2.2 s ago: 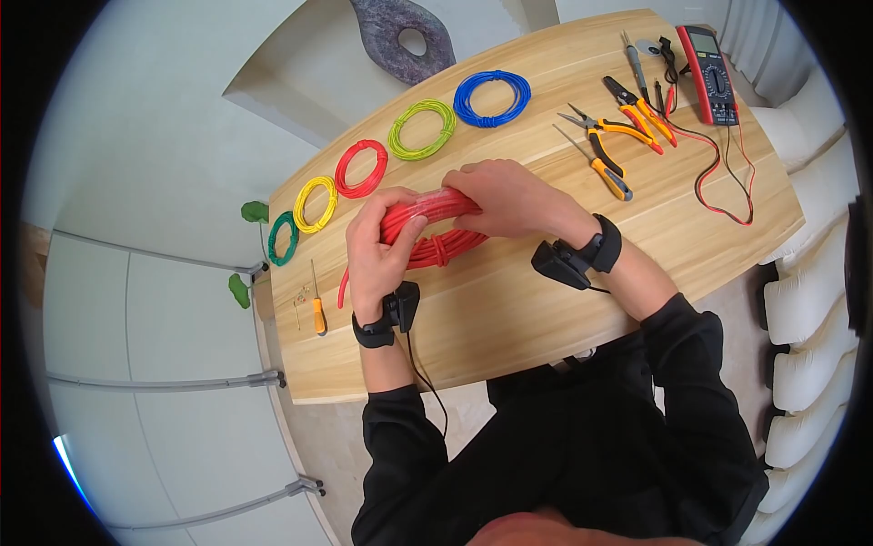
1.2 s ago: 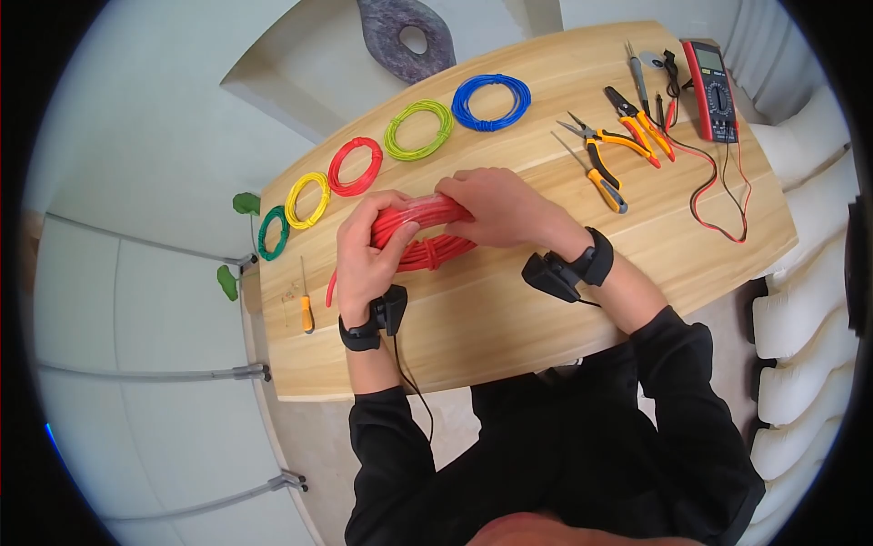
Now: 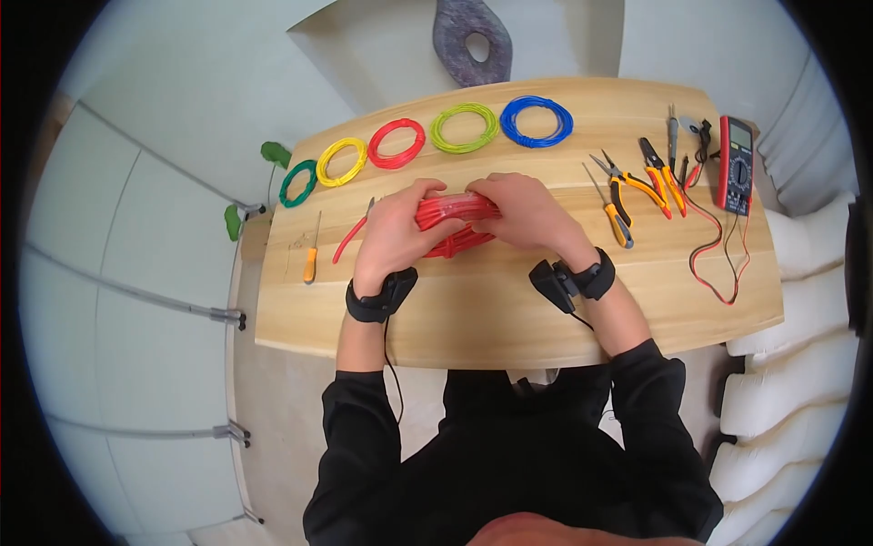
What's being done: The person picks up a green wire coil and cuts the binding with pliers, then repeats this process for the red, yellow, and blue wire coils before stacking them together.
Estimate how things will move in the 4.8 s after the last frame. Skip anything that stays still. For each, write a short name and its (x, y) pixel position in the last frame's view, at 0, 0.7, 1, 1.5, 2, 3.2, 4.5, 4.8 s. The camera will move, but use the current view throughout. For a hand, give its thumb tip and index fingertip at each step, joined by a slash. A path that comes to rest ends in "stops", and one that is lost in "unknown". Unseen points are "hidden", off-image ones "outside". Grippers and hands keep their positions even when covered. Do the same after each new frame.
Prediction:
large thick red cable coil: (456, 222) (466, 201) (490, 187) (501, 200) (519, 217) (489, 193) stops
left hand: (458, 223)/(441, 193) (471, 214)/(450, 217) (500, 214)/(486, 212) (511, 238)/(512, 232) (534, 274)/(531, 247) (508, 187)/(513, 188) (504, 187)/(507, 187) (498, 180)/(503, 183)
right hand: (482, 225)/(476, 198) (515, 219)/(515, 199) (510, 222)/(504, 200) (512, 244)/(497, 226) (536, 219)/(515, 202) (515, 153)/(531, 172) (516, 218)/(526, 213) (515, 210)/(522, 205)

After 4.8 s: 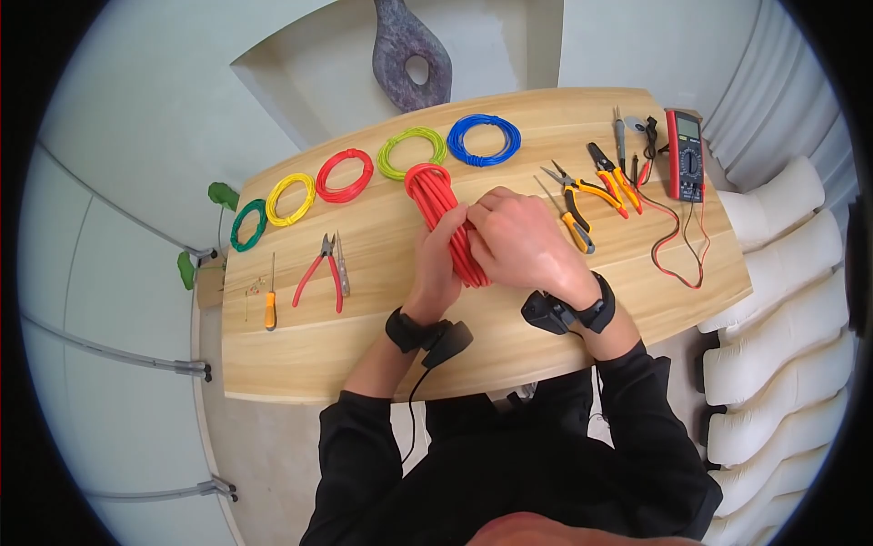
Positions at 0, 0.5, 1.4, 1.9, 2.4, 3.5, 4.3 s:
left hand: (458, 204)/(463, 207) (453, 198)/(463, 205) (453, 199)/(468, 199) (431, 189)/(468, 193) (427, 189)/(464, 193) (419, 181)/(454, 193) (427, 184)/(455, 198)
right hand: (479, 233)/(485, 227) (480, 233)/(490, 226) (483, 238)/(495, 232) (483, 237)/(488, 228) (479, 232)/(484, 226) (476, 224)/(485, 226) (450, 246)/(472, 230)

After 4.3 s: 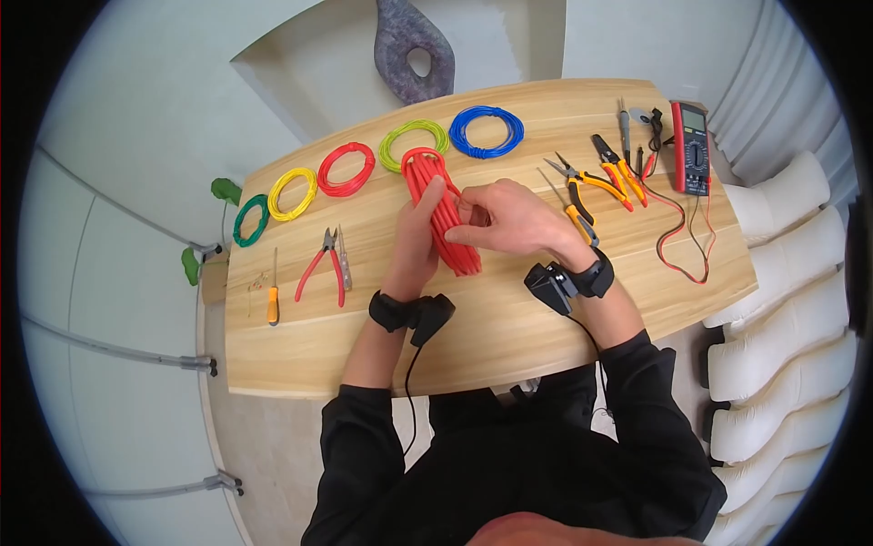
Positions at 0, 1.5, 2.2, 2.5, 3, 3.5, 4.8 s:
large thick red cable coil: (441, 212) (435, 205) (439, 205) (437, 204) (437, 201) (514, 100) (567, 102)
left hand: (427, 177)/(456, 191) (450, 187)/(462, 204) (457, 189)/(469, 213) (457, 189)/(466, 216) (453, 188)/(462, 208) (439, 183)/(441, 218) (446, 199)/(439, 224)
right hand: (451, 240)/(474, 223) (451, 239)/(435, 222) (454, 239)/(441, 224) (449, 239)/(438, 226) (447, 242)/(436, 229) (498, 142)/(501, 125) (546, 125)/(558, 114)

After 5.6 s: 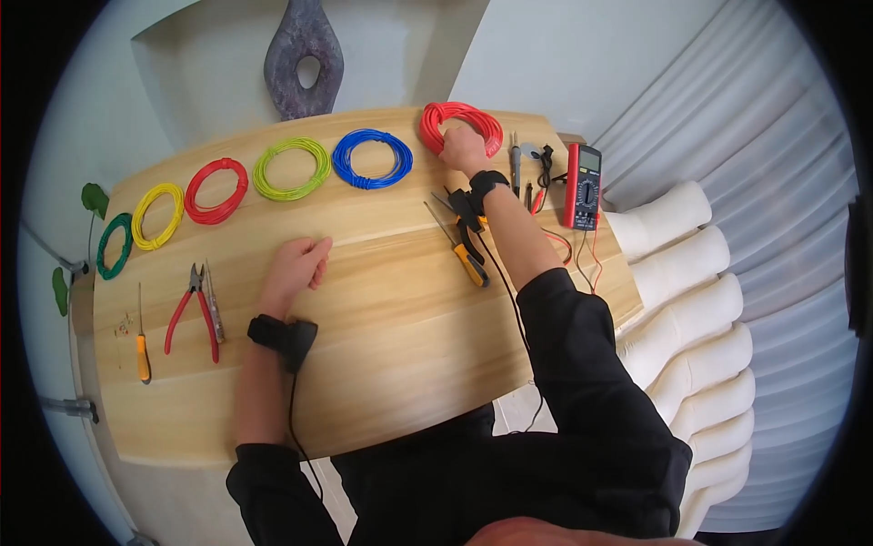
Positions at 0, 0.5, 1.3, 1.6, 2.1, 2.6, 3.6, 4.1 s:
blue wire coil: (372, 158) (372, 158) (368, 198) (373, 245) (363, 285) (368, 295) (339, 258) (336, 263)
left hand: (328, 237)/(322, 264) (328, 238)/(322, 263) (325, 234)/(326, 255) (319, 250)/(322, 266) (333, 301)/(330, 309) (327, 285)/(334, 297) (330, 255)/(356, 252) (341, 265)/(346, 255)
right hand: (443, 152)/(449, 146) (393, 140)/(398, 126) (360, 233)/(365, 219) (359, 287)/(366, 271) (360, 331)/(362, 319) (383, 340)/(381, 329) (361, 312)/(361, 289) (361, 314)/(359, 272)

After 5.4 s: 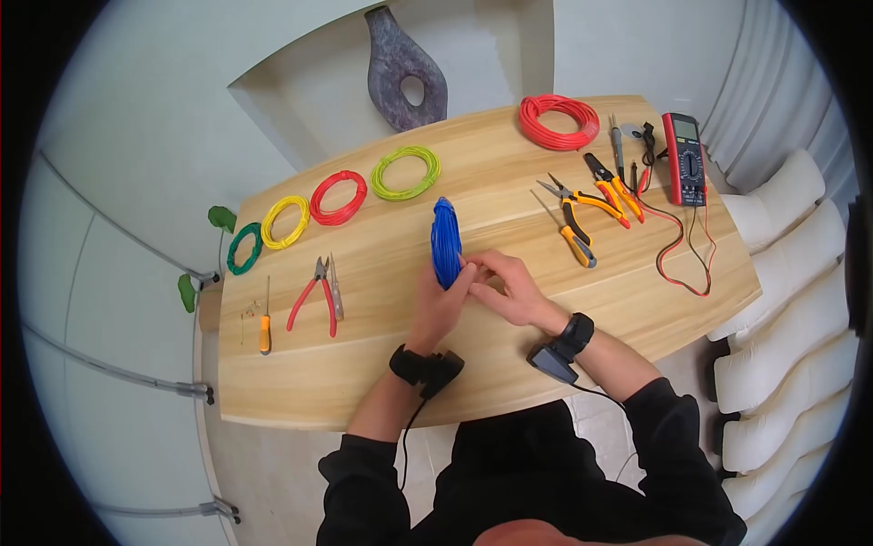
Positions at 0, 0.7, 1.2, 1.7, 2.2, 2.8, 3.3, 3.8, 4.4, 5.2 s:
blue wire coil: (446, 244) (453, 246) (470, 252) (469, 253) (465, 246) (458, 242) (452, 247) (451, 243) (453, 246) (464, 256)
left hand: (470, 264)/(465, 266) (474, 266)/(476, 267) (494, 289)/(492, 266) (500, 292)/(493, 280) (490, 293)/(487, 283) (475, 280)/(481, 274) (478, 274)/(485, 280) (468, 261)/(475, 271) (467, 261)/(473, 274) (458, 269)/(477, 268)

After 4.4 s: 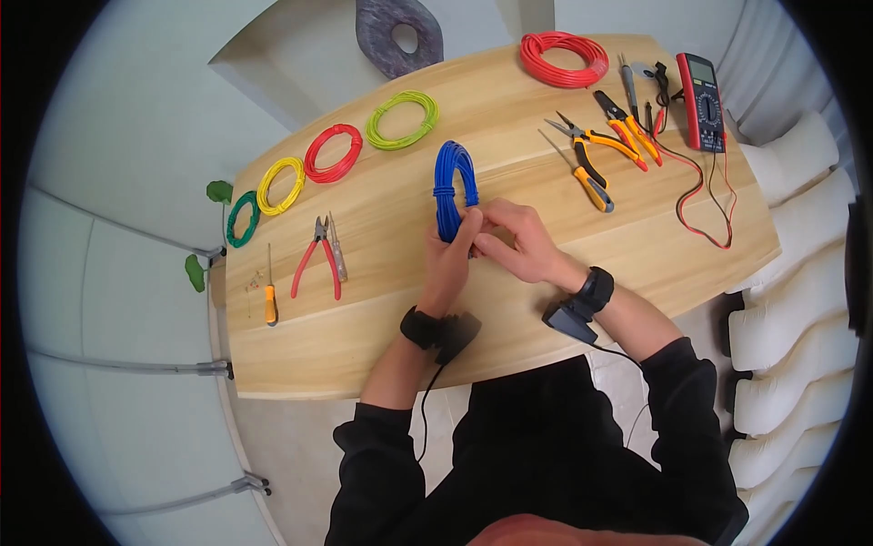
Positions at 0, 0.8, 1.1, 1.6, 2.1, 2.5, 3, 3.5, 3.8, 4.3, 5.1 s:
blue wire coil: (456, 194) (469, 204) (479, 206) (473, 207) (476, 208) (460, 211) (467, 205) (466, 216) (466, 224) (460, 225) (474, 220)
left hand: (473, 210)/(480, 223) (462, 218)/(484, 216) (463, 214)/(491, 219) (466, 219)/(491, 234) (470, 234)/(488, 214) (447, 216)/(487, 223) (469, 220)/(494, 216) (480, 223)/(498, 219) (480, 227)/(496, 225) (499, 237)/(495, 228) (508, 263)/(512, 247)
right hand: (479, 238)/(467, 214) (489, 225)/(472, 203) (487, 226)/(472, 215) (487, 235)/(478, 208) (483, 246)/(477, 200) (481, 250)/(471, 202) (494, 240)/(478, 200) (490, 233)/(476, 205) (495, 226)/(473, 210) (491, 225)/(475, 229) (495, 227)/(475, 233)

